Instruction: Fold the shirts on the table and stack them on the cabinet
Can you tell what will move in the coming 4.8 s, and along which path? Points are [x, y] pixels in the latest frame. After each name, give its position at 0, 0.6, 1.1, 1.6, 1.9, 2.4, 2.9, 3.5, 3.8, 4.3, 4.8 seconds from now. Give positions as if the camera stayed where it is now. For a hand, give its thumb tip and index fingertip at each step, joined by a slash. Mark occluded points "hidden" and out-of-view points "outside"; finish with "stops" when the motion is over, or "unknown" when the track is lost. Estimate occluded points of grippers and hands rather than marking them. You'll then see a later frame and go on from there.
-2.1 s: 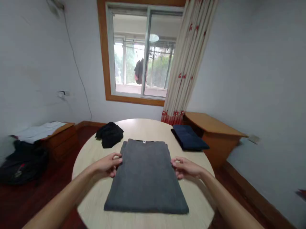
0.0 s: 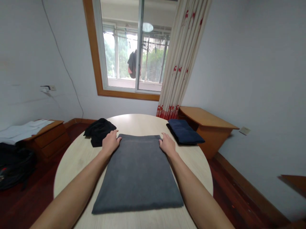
gray shirt: [139, 170] [139, 170] [140, 171] [139, 159] [140, 146] [140, 145] [138, 147] [144, 158] stops
left hand: [122, 137]/[118, 131] [126, 144]/[124, 138] [106, 178]/[118, 169] [107, 172]/[115, 169] [121, 133]/[119, 134] [119, 143]/[119, 135] [119, 149]/[118, 144] [124, 143]/[121, 144] [123, 141]/[121, 144] [122, 141]/[120, 143] [143, 158]/[143, 150]
right hand: [159, 140]/[160, 134] [153, 144]/[156, 138] [170, 170]/[162, 162] [174, 165]/[168, 165] [163, 135]/[162, 137] [163, 142]/[163, 136] [160, 149]/[161, 143] [163, 141]/[164, 140] [163, 140]/[163, 137] [164, 140]/[163, 140] [140, 156]/[138, 146]

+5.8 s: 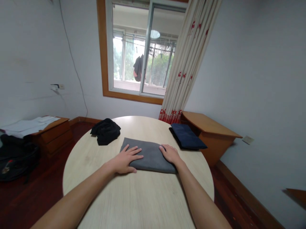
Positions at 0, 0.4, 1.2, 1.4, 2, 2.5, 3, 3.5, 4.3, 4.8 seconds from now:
gray shirt: [149, 156] [134, 166] [131, 175] [133, 175] [165, 156] [179, 144] [187, 137] [189, 137] stops
black polo shirt: [106, 131] [106, 131] [106, 131] [106, 131] [106, 131] [106, 131] [106, 131] [106, 129] [117, 133] [139, 152]
left hand: [135, 173]/[143, 157] [123, 143]/[122, 140] [128, 148]/[130, 142] [129, 148]/[132, 139] [135, 147]/[138, 143] [140, 153]/[142, 154] [141, 155]/[143, 157] [118, 137]/[116, 130] [126, 147]/[127, 143] [135, 141]/[137, 143]
right hand: [161, 146]/[161, 146] [149, 161]/[156, 168] [146, 162]/[150, 167] [151, 152]/[150, 146] [180, 131]/[178, 127] unknown

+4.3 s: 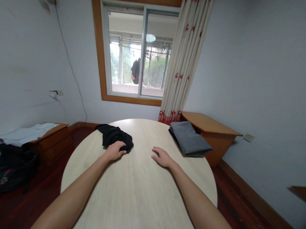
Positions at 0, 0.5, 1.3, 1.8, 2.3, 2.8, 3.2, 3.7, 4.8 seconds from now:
black polo shirt: [116, 137] [138, 156] [136, 154] [138, 155] [139, 153] [142, 158] [142, 159] [140, 155] [144, 156]
left hand: [126, 151]/[127, 147] [134, 145]/[136, 147] [135, 146]/[135, 142] [136, 152]/[139, 149] [133, 146]/[134, 148] [129, 144]/[127, 148] [122, 169]/[123, 163] [127, 141]/[125, 143] [129, 155]/[131, 140]
right hand: [152, 156]/[152, 150] [153, 154]/[152, 151] [149, 156]/[149, 157] [151, 157]/[149, 156] [156, 147]/[154, 152] [162, 144]/[162, 137] [155, 154]/[154, 147] [156, 153]/[154, 148] [156, 168]/[153, 148]

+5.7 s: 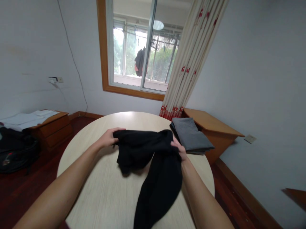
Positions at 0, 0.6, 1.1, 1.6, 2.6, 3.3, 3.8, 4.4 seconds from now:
black polo shirt: [151, 156] [144, 144] [147, 146] [140, 149] [143, 146] [138, 153] [147, 152] [126, 183]
left hand: [120, 139]/[125, 130] [136, 149]/[138, 140] [115, 129]/[120, 127] [119, 129]/[123, 126] [120, 128]/[124, 129] [135, 156]/[136, 154] [116, 130]/[119, 137] [129, 147]/[130, 143]

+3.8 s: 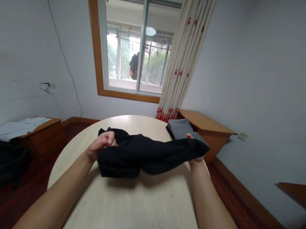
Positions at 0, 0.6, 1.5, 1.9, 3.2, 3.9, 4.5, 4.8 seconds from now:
black polo shirt: [143, 155] [124, 188] [127, 187] [131, 187] [129, 186] [128, 184] stops
left hand: [110, 134]/[114, 141] [125, 150]/[126, 146] [123, 143]/[124, 140] [116, 146]/[115, 139] [101, 130]/[102, 128] [122, 146]/[119, 139] [109, 139]/[106, 137] [94, 138]/[88, 141]
right hand: [187, 136]/[177, 133] [147, 155]/[145, 150] [157, 149]/[154, 148] [162, 141]/[160, 139] [156, 149]/[156, 144] [156, 151]/[157, 147] [166, 148]/[167, 144] [174, 152]/[169, 146]

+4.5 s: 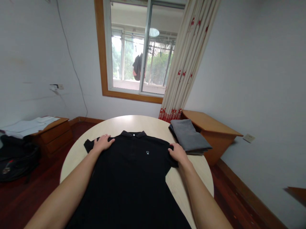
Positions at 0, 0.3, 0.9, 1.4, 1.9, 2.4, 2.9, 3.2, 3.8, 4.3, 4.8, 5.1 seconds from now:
left hand: [114, 139]/[111, 137] [99, 137]/[94, 140] [105, 137]/[103, 138] [90, 129]/[91, 127] [123, 149]/[117, 139] [119, 138]/[117, 142] [124, 144]/[121, 143] [128, 145]/[128, 144] [129, 157]/[134, 155] [140, 162]/[144, 150] [141, 160]/[143, 157] [142, 160]/[143, 157]
right hand: [169, 149]/[169, 145] [176, 152]/[172, 147] [170, 155]/[169, 152] [175, 154]/[175, 154] [158, 152]/[156, 150] [157, 154]/[161, 159] [157, 154]/[158, 158] [157, 152]/[156, 153] [155, 151]/[153, 141] [153, 152]/[151, 143] [153, 151]/[151, 143] [155, 150]/[153, 145]

